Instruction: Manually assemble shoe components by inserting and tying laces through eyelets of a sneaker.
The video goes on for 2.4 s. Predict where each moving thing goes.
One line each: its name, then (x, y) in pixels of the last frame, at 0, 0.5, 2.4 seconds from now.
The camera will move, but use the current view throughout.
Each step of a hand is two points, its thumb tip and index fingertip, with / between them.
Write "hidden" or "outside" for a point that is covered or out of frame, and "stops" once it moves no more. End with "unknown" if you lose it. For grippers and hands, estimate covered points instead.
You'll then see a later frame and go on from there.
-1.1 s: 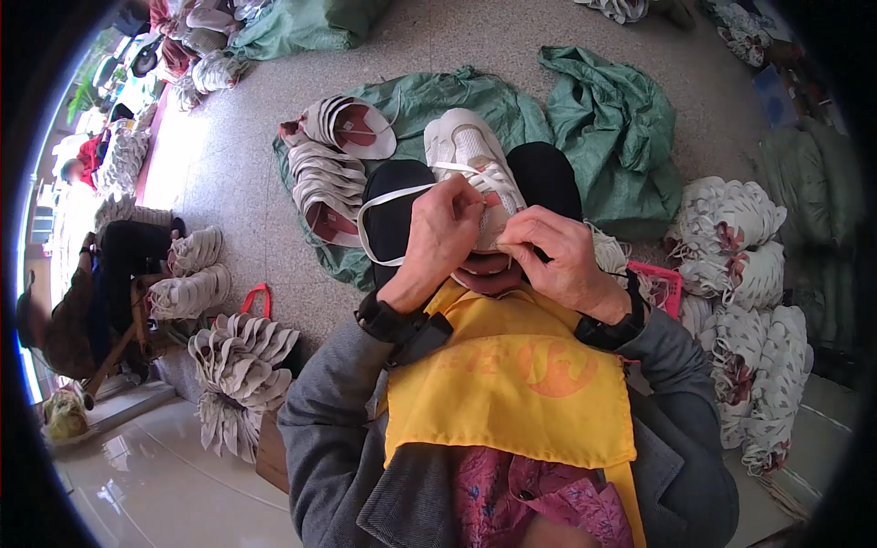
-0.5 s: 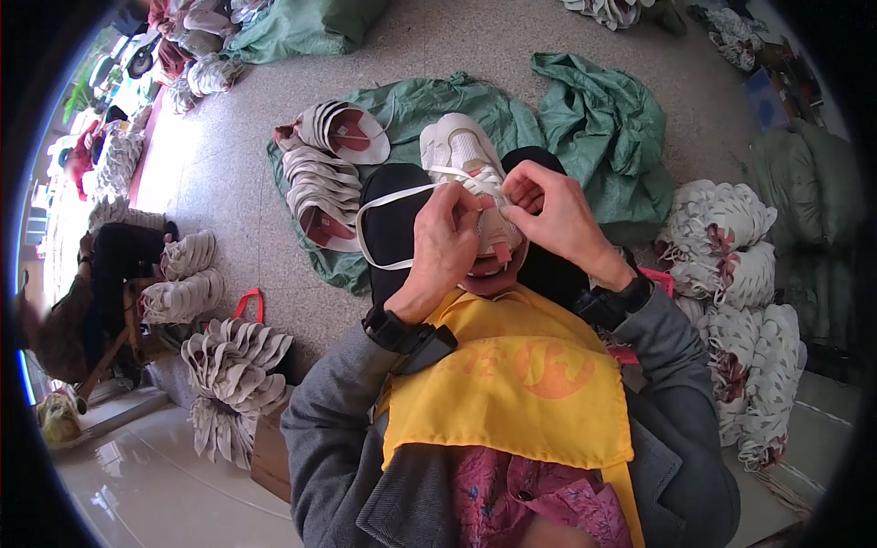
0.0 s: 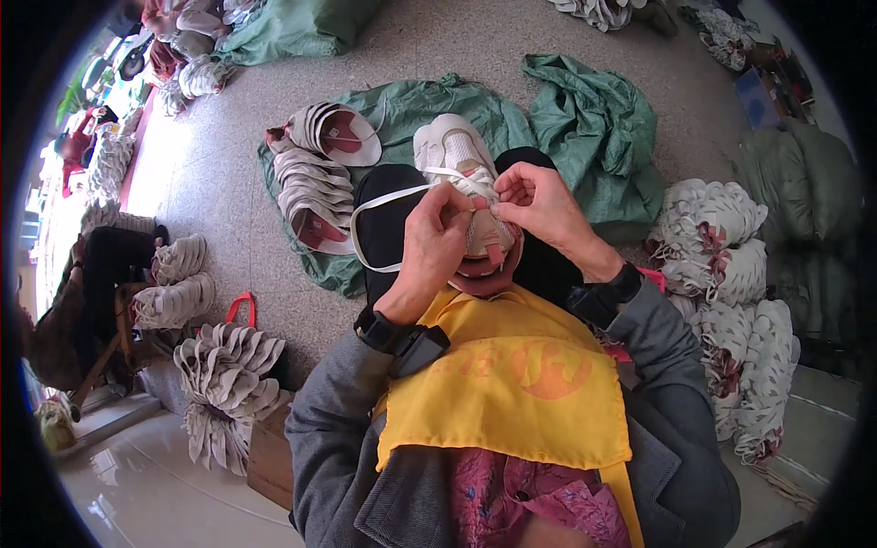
white flat shoelace: (384, 199) (382, 200) (511, 201)
left hand: (466, 213)/(465, 209) (473, 206)/(466, 205) (448, 193)/(443, 182)
right hand: (493, 208)/(498, 192) (496, 207)/(499, 197) (618, 181)/(611, 174)

